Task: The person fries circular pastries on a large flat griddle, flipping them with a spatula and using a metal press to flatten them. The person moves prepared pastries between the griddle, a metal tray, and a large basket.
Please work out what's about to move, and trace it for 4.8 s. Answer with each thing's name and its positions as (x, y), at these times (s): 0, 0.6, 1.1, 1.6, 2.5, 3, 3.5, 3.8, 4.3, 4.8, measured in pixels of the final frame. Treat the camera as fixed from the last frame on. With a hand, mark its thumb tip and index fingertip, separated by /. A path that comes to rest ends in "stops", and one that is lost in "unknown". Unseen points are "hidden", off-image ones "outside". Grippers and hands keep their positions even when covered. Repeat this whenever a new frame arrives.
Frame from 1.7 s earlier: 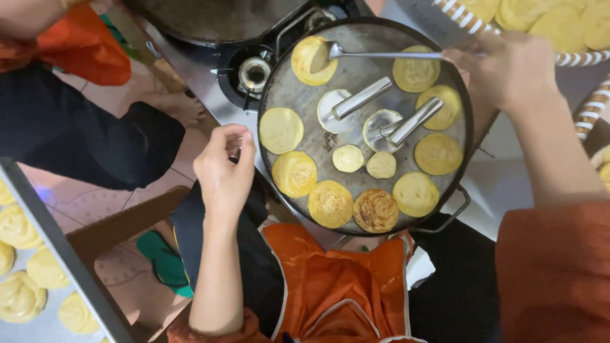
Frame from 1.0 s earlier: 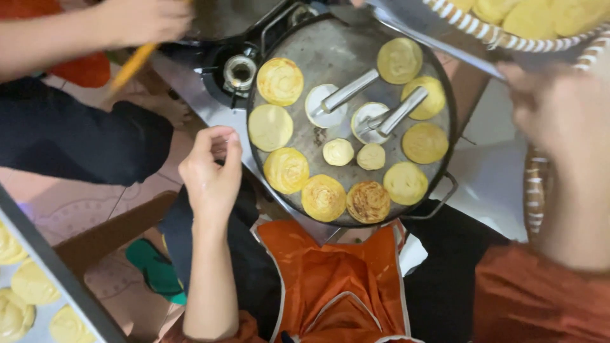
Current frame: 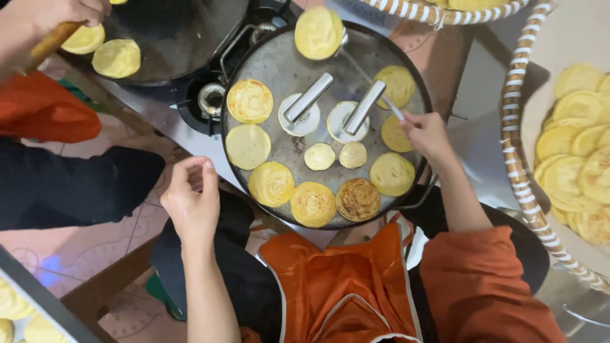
long metal spatula: (374, 88) (366, 79) (355, 66) (444, 117) (405, 95) (382, 92) (384, 78) (387, 99) (429, 128) (425, 143)
round metal press with handle: (356, 114) (356, 114) (356, 114) (356, 114) (356, 114) (356, 114) (356, 114) (356, 114) (358, 108) (361, 77)
round flat yellow pastry: (318, 33) (286, 72) (272, 63) stops
round flat yellow pastry: (395, 87) (395, 87) (395, 87) (381, 79) (344, 36) (319, 65) (316, 48) (319, 49) (340, 43) (340, 43)
left hand: (205, 164)/(203, 161) (201, 164)/(201, 159) (201, 163)/(201, 160) (196, 164)/(195, 161) (192, 167)/(192, 166) (197, 168)/(195, 166) (198, 166)/(197, 164) (203, 162)/(204, 159) (356, 115)/(344, 97) (352, 71)/(343, 62)
right hand: (403, 125)/(403, 116) (423, 83)/(400, 82) (408, 77)/(389, 68) (481, 145)/(474, 143) (433, 140)/(426, 126) (417, 117)/(406, 105) (420, 116)/(403, 92) (420, 141)/(411, 124) (443, 186)/(443, 175) (441, 200)/(438, 184)

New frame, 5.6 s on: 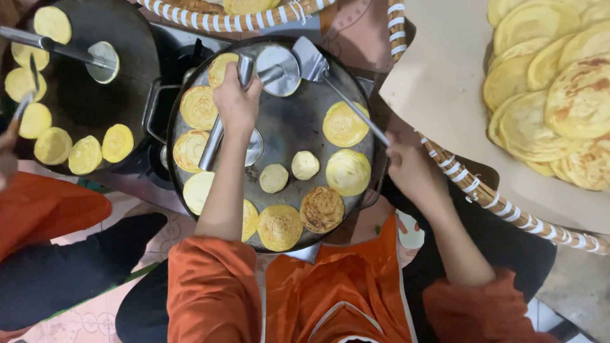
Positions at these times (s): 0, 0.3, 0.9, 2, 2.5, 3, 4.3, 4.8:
long metal spatula: (355, 108) (353, 100) (340, 104) (370, 189) (389, 129) stops
round metal press with handle: (267, 72) (268, 67) (260, 62) (259, 96) (284, 121) (289, 123) stops
left hand: (254, 78)/(243, 77) (253, 68)/(243, 70) (243, 62)/(235, 57) (243, 101)/(227, 86) (273, 115)/(259, 105) (277, 117)/(266, 108) (286, 114)/(273, 103) (280, 115)/(270, 104)
right hand: (394, 153)/(388, 138) (393, 141)/(387, 125) (379, 145)/(370, 123) (421, 241)/(409, 210) (429, 192)/(427, 170) stops

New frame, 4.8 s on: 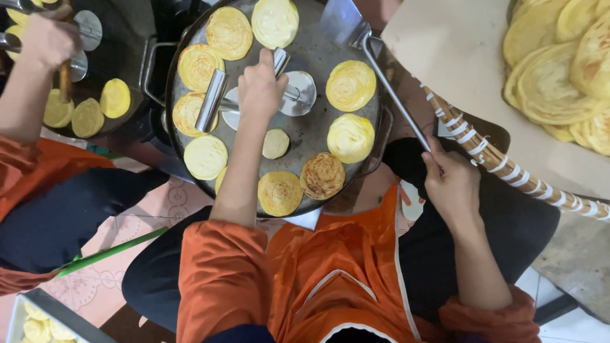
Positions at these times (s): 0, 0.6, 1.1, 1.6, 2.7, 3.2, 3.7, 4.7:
long metal spatula: (391, 92) (390, 91) (387, 92) (389, 92) (416, 134) (414, 145) (394, 86) (423, 171)
round flat yellow pastry: (351, 86) (351, 86) (351, 86) (351, 86) (334, 86) (313, 69) (313, 28) (313, 54)
left hand: (279, 77)/(268, 65) (286, 62)/(269, 45) (280, 80)/(263, 77) (289, 77)/(269, 65) (210, 185)/(188, 173) (149, 260)/(133, 261) (135, 297)/(126, 298) (136, 286)/(134, 283)
right hand: (428, 158)/(429, 138) (428, 157)/(429, 137) (427, 156)/(427, 138) (428, 157)/(428, 138) (461, 191)/(450, 156) (454, 183)/(456, 183) (433, 144)/(432, 126) (488, 230)/(466, 193)

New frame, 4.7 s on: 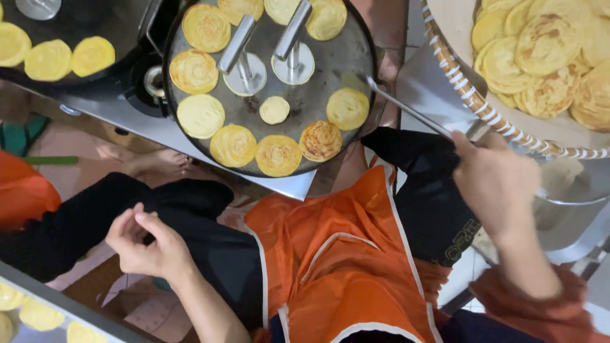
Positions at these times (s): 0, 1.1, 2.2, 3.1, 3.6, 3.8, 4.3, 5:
long metal spatula: (419, 116) (406, 98) (409, 90) (376, 151) (384, 137) (385, 136) (387, 144) (417, 108)
round metal press with handle: (293, 50) (293, 50) (293, 50) (293, 50) (293, 50) (293, 50) (298, 48) (335, 81)
round flat yellow pastry: (347, 109) (333, 62) (345, 57) (343, 45) stops
left hand: (132, 215)/(129, 212) (123, 219)/(118, 218) (131, 217)/(130, 213) (126, 212)/(126, 208) (217, 102)/(217, 95) (289, 40)/(279, 30) (290, 47)/(282, 39) (327, 79)/(324, 68)
right hand: (470, 158)/(453, 132) (444, 116)/(440, 118) (446, 126)/(438, 100) (441, 178)/(410, 154) (453, 159)/(425, 143) (451, 167)/(424, 144) (450, 181)/(428, 157) (458, 162)/(457, 142)

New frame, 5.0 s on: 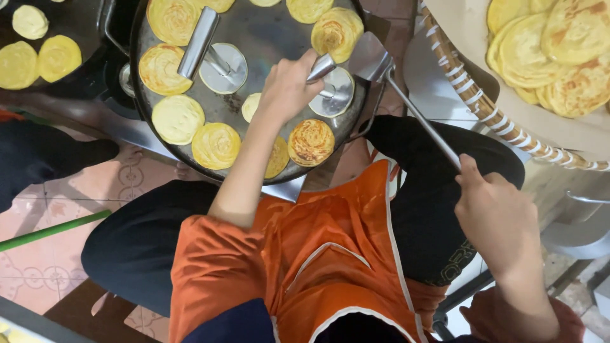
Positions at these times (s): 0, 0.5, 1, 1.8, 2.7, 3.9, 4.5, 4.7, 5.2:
long metal spatula: (419, 117) (420, 112) (425, 112) (432, 106) (415, 110) (417, 106) (426, 102) (335, 113) (388, 53)
round metal press with handle: (327, 84) (329, 80) (327, 79) (316, 84) (306, 83) (207, 159) (197, 160) (176, 157) (244, 92)
pale round of dough: hidden hidden hidden hidden hidden (319, 92) (331, 97) (335, 93) (335, 93)
left hand: (317, 82)/(313, 69) (332, 70)/(327, 55) (316, 79)/(311, 68) (302, 86)/(294, 81) (288, 87)/(285, 80) (177, 178)/(165, 182) (166, 174)/(155, 200) (146, 184)/(140, 193) (220, 95)/(205, 86)
right hand: (464, 183)/(464, 158) (466, 175)/(465, 154) (474, 172)/(473, 150) (509, 152)/(494, 137) (471, 137)/(478, 144) (470, 115)/(456, 96) (467, 119)/(440, 88) (393, 141)/(383, 133) (433, 103)/(428, 87)

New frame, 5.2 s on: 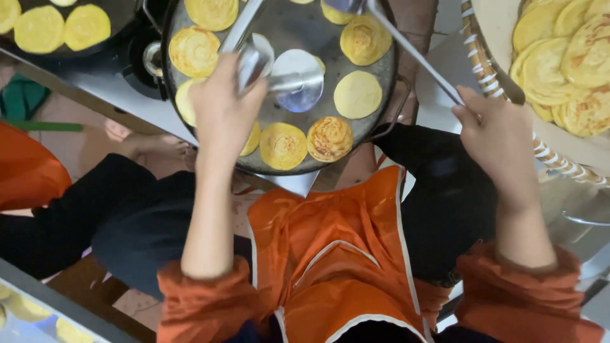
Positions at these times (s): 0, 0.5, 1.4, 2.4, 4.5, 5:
long metal spatula: (419, 59) (410, 53) (408, 58) (414, 63) hidden (170, 235)
round metal press with handle: (281, 80) (310, 53) (314, 63) (312, 60) (246, 44) (246, 44)
left hand: (261, 79)/(247, 69) (310, 41)/(297, 23) (312, 58)/(301, 44) (311, 48)/(299, 30) outside outside
right hand: (458, 110)/(454, 95) (439, 108)/(442, 90) (431, 112)/(436, 95) (436, 114)/(439, 97) unknown

